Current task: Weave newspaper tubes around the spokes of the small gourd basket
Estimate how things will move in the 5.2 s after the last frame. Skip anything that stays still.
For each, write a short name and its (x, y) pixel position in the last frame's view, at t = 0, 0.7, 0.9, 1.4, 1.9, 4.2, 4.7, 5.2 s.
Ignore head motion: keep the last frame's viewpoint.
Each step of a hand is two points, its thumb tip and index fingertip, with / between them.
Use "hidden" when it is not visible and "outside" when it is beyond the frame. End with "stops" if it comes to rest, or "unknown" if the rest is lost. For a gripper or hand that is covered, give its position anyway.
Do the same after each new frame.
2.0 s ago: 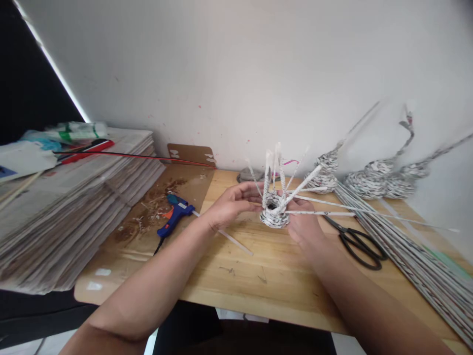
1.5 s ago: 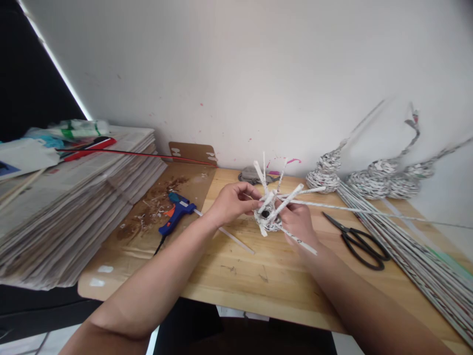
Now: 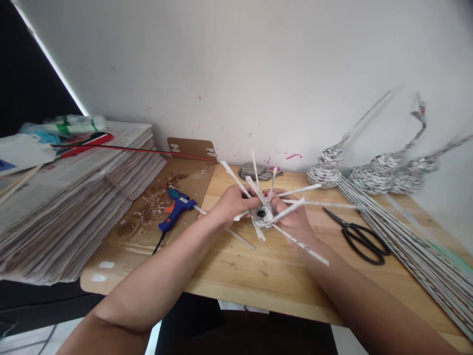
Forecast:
small woven newspaper gourd basket with spokes: (264, 213) (262, 211) (257, 204) (260, 210) (260, 209) (258, 215) (260, 207) (258, 215)
left hand: (269, 200)/(263, 203) (265, 193)/(262, 195) (261, 190)/(257, 193) (266, 195)/(261, 196) (259, 196)/(265, 197) (267, 200)/(266, 200) (258, 184)/(248, 184) (261, 191)/(252, 191)
right hand: (268, 193)/(265, 197) (269, 195)/(265, 195) (265, 196)/(266, 199) (270, 194)/(273, 197) (269, 195)/(266, 193) (272, 194)/(270, 191) (260, 204)/(264, 190) (260, 204)/(258, 196)

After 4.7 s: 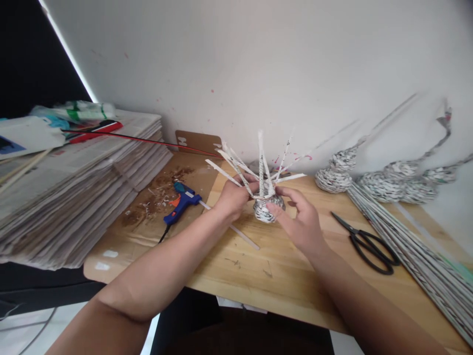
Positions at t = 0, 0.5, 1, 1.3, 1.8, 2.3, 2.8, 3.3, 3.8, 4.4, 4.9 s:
small woven newspaper gourd basket with spokes: (268, 207) (266, 215) (267, 208) (266, 214) (268, 219) (270, 218) (271, 222) (276, 222) (282, 235) (283, 233) (266, 208)
left hand: (268, 183)/(256, 183) (270, 191)/(260, 190) (267, 190)/(263, 188) (271, 198)/(267, 194) (274, 202)/(271, 199) (274, 200)/(268, 198) (275, 204)/(274, 203) (279, 205)/(281, 204) (288, 214)/(280, 213) (292, 214)/(288, 210) (271, 190)/(271, 190)
right hand: (268, 204)/(273, 189) (269, 204)/(267, 195) (283, 196)/(275, 192) (275, 200)/(272, 197) (276, 204)/(276, 199) (288, 189)/(286, 193) (285, 197)/(282, 195) (293, 188)/(293, 192) (285, 194)/(289, 197) (288, 195)/(285, 193) (278, 202)/(277, 197)

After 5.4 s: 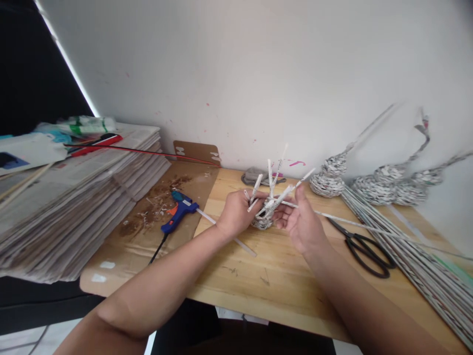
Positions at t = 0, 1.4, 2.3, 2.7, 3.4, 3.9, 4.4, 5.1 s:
left hand: (262, 200)/(271, 198) (272, 207)/(267, 202) (267, 203)/(266, 200) (262, 219)/(275, 196) (273, 209)/(272, 203) (264, 204)/(263, 203) (265, 201)/(260, 204) (268, 201)/(264, 204)
right hand: (297, 186)/(276, 200) (269, 204)/(267, 204) (271, 203)/(269, 206) (275, 201)/(276, 207) (269, 204)/(269, 209) (271, 201)/(269, 206) (271, 203)/(271, 211) (273, 202)/(276, 201)

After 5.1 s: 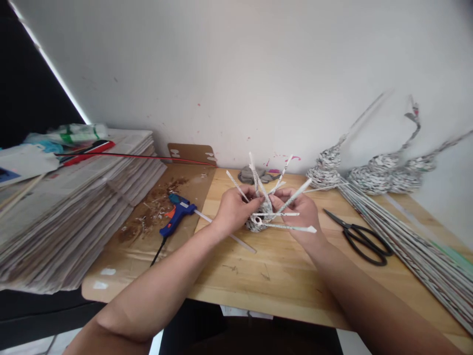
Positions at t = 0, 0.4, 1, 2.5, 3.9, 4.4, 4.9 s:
left hand: (264, 198)/(260, 201) (267, 200)/(266, 201) (261, 201)/(266, 200) (271, 203)/(262, 196) (267, 205)/(262, 199) (268, 207)/(263, 201) (273, 204)/(267, 192)
right hand: (268, 198)/(272, 197) (275, 193)/(275, 196) (272, 196)/(272, 196) (269, 203)/(263, 196) (275, 203)/(273, 203) (273, 200)/(275, 203) (272, 199)/(282, 200)

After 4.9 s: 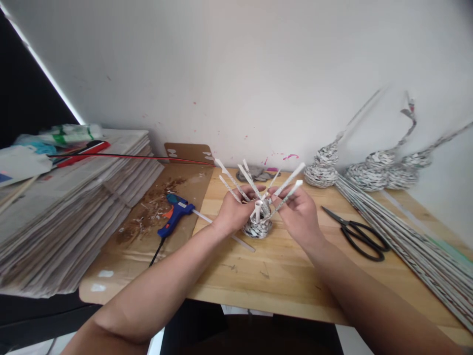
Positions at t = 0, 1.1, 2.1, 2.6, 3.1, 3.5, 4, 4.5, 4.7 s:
small woven newspaper gourd basket with spokes: (258, 221) (262, 228) (264, 240) (268, 239) (271, 237) (270, 239) (268, 235) (257, 216) (259, 220)
left hand: (271, 202)/(266, 190) (268, 209)/(271, 209) (272, 216)/(268, 211) (273, 214)/(274, 212) (276, 217)/(276, 216) (283, 222)/(272, 217) (273, 214)/(276, 211) (258, 202)/(266, 198) (260, 202)/(267, 198)
right hand: (270, 198)/(280, 198) (275, 190)/(278, 197) (273, 197)/(273, 201) (272, 194)/(274, 200) (271, 194)/(281, 205) (272, 195)/(275, 201) (276, 194)/(274, 195) (271, 202)/(277, 220) (272, 209)/(280, 222)

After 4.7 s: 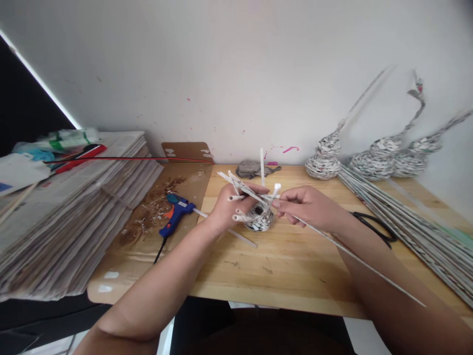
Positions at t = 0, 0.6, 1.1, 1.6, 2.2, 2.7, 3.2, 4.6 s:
small woven newspaper gourd basket with spokes: (259, 216) (256, 219) (257, 205) (258, 206) (259, 210) (259, 210) (266, 222) (255, 213)
left hand: (259, 197)/(266, 193) (262, 197)/(262, 191) (264, 191)/(262, 185) (263, 192)/(263, 187) (267, 193)/(266, 189) (260, 187)/(256, 182) (263, 197)/(259, 194) (253, 190)/(249, 188)
right hand: (272, 204)/(281, 217) (276, 197)/(278, 211) (268, 186)/(266, 197) (264, 193)/(263, 194) (266, 194)/(265, 193) (267, 199)/(259, 193) (267, 200)/(267, 192) (351, 215)/(349, 218)

